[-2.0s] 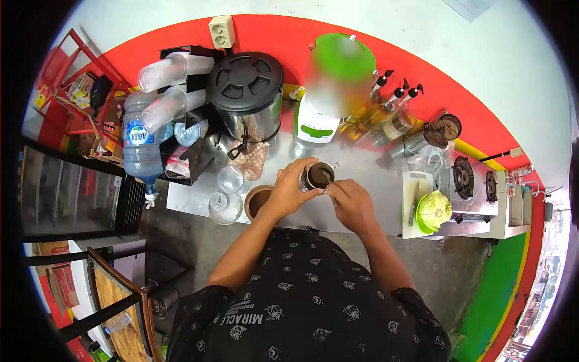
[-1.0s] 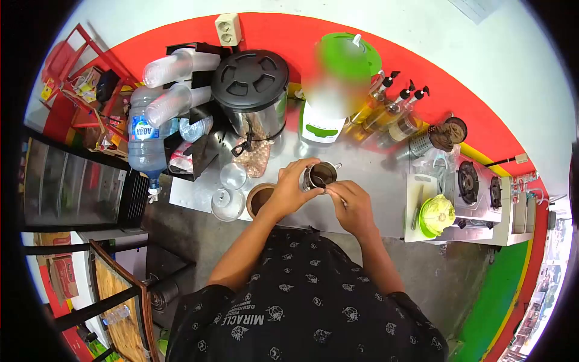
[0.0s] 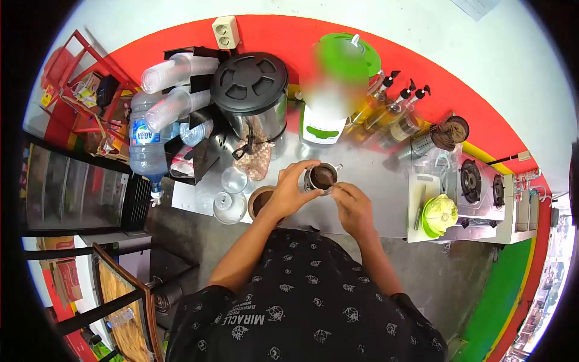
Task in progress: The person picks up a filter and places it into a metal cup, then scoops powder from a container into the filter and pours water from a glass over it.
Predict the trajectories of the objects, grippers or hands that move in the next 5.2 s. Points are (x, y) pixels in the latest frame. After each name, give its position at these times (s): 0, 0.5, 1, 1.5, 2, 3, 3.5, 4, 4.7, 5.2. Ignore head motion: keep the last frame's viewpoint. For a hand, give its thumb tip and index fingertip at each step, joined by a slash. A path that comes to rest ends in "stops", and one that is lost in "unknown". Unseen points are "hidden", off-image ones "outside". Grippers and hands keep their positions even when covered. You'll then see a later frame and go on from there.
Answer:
metal spoon: (332, 185) (334, 187) (338, 181) (335, 185) (333, 179) (339, 165) (332, 167) (329, 190) (335, 187) (337, 173)
left hand: (321, 192)/(318, 161) (320, 192)/(318, 162) (321, 194)/(318, 163) (321, 193)/(319, 164) (323, 192)/(316, 167) (321, 183)/(315, 157) (315, 181)/(312, 156) (318, 191)/(316, 166) stops
right hand: (338, 191)/(337, 186) (339, 195)/(337, 188) (343, 180)/(343, 179) (339, 193)/(339, 187) (332, 190)/(332, 184) (339, 163)/(338, 160) (333, 170)/(333, 167) (333, 202)/(332, 194) (338, 193)/(337, 187) (341, 168)/(338, 167)

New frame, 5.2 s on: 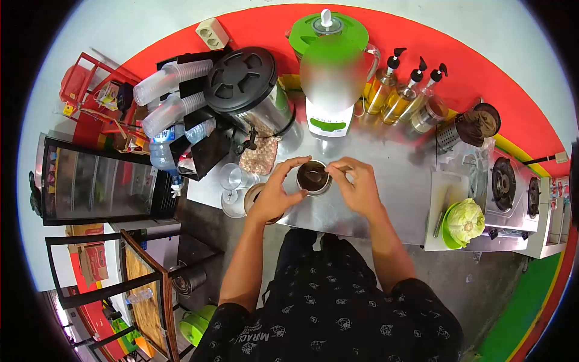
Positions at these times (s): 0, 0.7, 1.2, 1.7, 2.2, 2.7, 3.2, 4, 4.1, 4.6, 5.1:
metal spoon: (326, 172) (330, 187) (327, 185) (323, 192) (328, 190) (332, 192) (329, 188) (327, 193) (329, 193) (339, 193) (334, 191)
left hand: (305, 195)/(307, 159) (320, 194)/(304, 160) (319, 192)/(306, 157) (317, 192)/(302, 154) (315, 192)/(304, 155) (319, 193)/(304, 152) (324, 191)/(302, 151) (309, 187)/(300, 166) (307, 186)/(299, 168) (296, 179)/(298, 171) (298, 180)/(300, 174)
right hand: (329, 167)/(328, 165) (331, 197)/(331, 190) (331, 195)/(327, 188) (327, 200)/(324, 193) (331, 192)/(328, 184) (334, 193)/(333, 184) (332, 192)/(330, 184) (332, 198)/(327, 191) (334, 197)/(329, 190) (346, 195)/(344, 189) (336, 193)/(336, 188)

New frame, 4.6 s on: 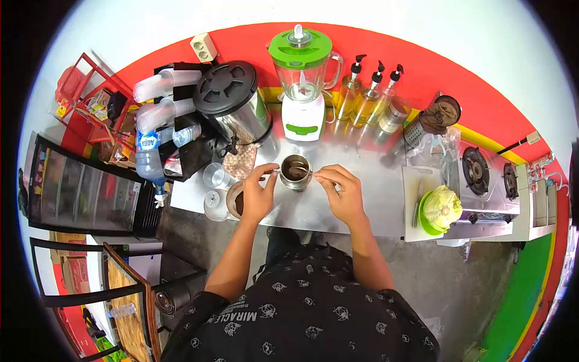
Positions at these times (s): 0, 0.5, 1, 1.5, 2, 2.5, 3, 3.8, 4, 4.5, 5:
metal spoon: (313, 174) (308, 174) (299, 178) (297, 177) (296, 179) (299, 177) (306, 175) (304, 176) (312, 173) (310, 171) (309, 168)
left hand: (274, 171)/(276, 163) (276, 172)/(278, 166) (277, 175)/(279, 168) (286, 181)/(284, 175) (291, 184)/(286, 179) (293, 182)/(286, 178) (292, 183)/(287, 178) (283, 168)/(284, 161) (281, 164)/(284, 158) (283, 151)/(289, 150) (275, 161)/(276, 141)
right hand: (319, 175)/(317, 170) (310, 175)/(310, 171) (308, 187)/(301, 181) (304, 193)/(299, 185) (306, 197)/(300, 188) (309, 191)/(301, 184) (313, 187)/(307, 179) (313, 188)/(307, 182) (318, 184)/(314, 178) (316, 181)/(311, 176) (316, 179)/(312, 172)

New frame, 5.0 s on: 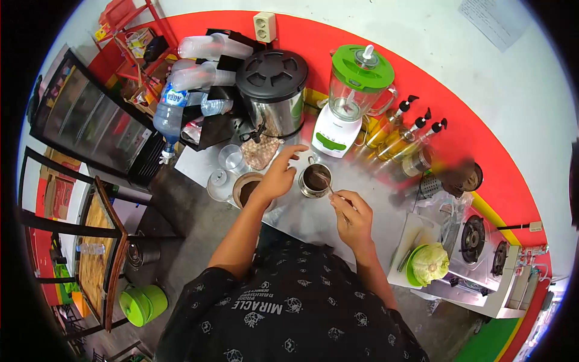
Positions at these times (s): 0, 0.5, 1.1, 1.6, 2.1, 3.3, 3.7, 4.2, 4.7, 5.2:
metal cup with coffee filter: (316, 179) (317, 176) (314, 174) (314, 173) (313, 173) (322, 169) (321, 169) (321, 171) (323, 168) (328, 168)
metal spoon: (329, 188) (323, 187) (320, 186) (319, 185) (317, 185) (331, 179) (331, 179) (337, 179) (336, 181) (326, 181)
left hand: (297, 167)/(305, 149) (322, 193)/(314, 156) (318, 190)/(317, 151) (316, 189)/(314, 149) (313, 190)/(310, 151) (320, 185)/(314, 151) (324, 183)/(319, 148) (324, 185)/(320, 153) (326, 178)/(314, 147) (319, 182)/(318, 152)
right hand: (332, 201)/(332, 193) (325, 198)/(324, 192) (327, 196)/(325, 188) (321, 196)/(318, 190) (322, 198)/(319, 192) (331, 191)/(328, 184) (331, 192)/(328, 183) (339, 188)/(336, 181) (335, 193)/(333, 185) (326, 195)/(324, 184)

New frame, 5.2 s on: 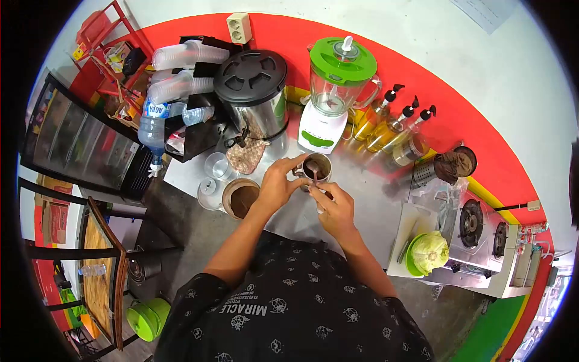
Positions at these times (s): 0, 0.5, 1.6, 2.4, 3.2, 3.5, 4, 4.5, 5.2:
metal spoon: (315, 182) (321, 182) (319, 185) (337, 170) (328, 179) (328, 171) (326, 174) (321, 181) (323, 168)
left hand: (308, 182)/(305, 152) (312, 186)/(306, 152) (308, 186)/(306, 155) (304, 185)/(308, 154) (304, 191)/(308, 160) (309, 186)/(310, 151) (310, 188)/(317, 156) (285, 193)/(300, 148) (223, 172)/(210, 145)
right hand: (316, 195)/(312, 185) (320, 196)/(316, 187) (323, 194)/(321, 187) (337, 164)/(335, 167) (333, 181)/(331, 177) (330, 174)/(329, 168) (326, 174)/(325, 167) (316, 177)/(317, 168) (314, 162)/(315, 158)

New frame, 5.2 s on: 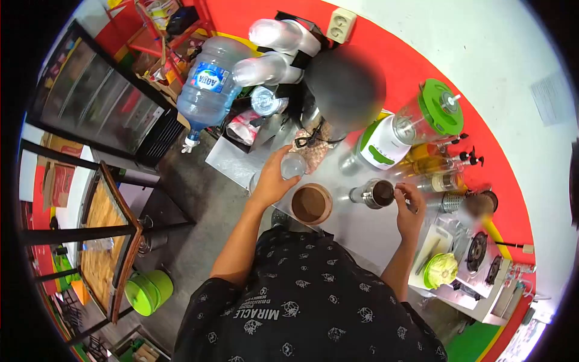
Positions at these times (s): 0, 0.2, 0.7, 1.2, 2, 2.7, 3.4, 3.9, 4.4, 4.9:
metal spoon: (403, 195) (404, 196) (402, 200) (404, 209) (397, 211) stops
clear plastic water cup: (292, 167) (292, 167) (297, 168) (347, 165) (372, 170) (372, 166) (374, 167) stops
left hand: (300, 175)/(289, 144) (301, 179)/(288, 144) (307, 180)/(300, 154) (349, 184)/(359, 150) (365, 182)/(395, 163) (365, 179)/(394, 160) (370, 179)/(399, 162) stops
right hand: (396, 189)/(396, 185) (397, 189)/(399, 184) (399, 198)/(403, 195) (407, 213)/(407, 206) (406, 214)/(401, 208) (402, 213)/(396, 207) (398, 212)/(394, 206) (401, 215)/(399, 209) stops

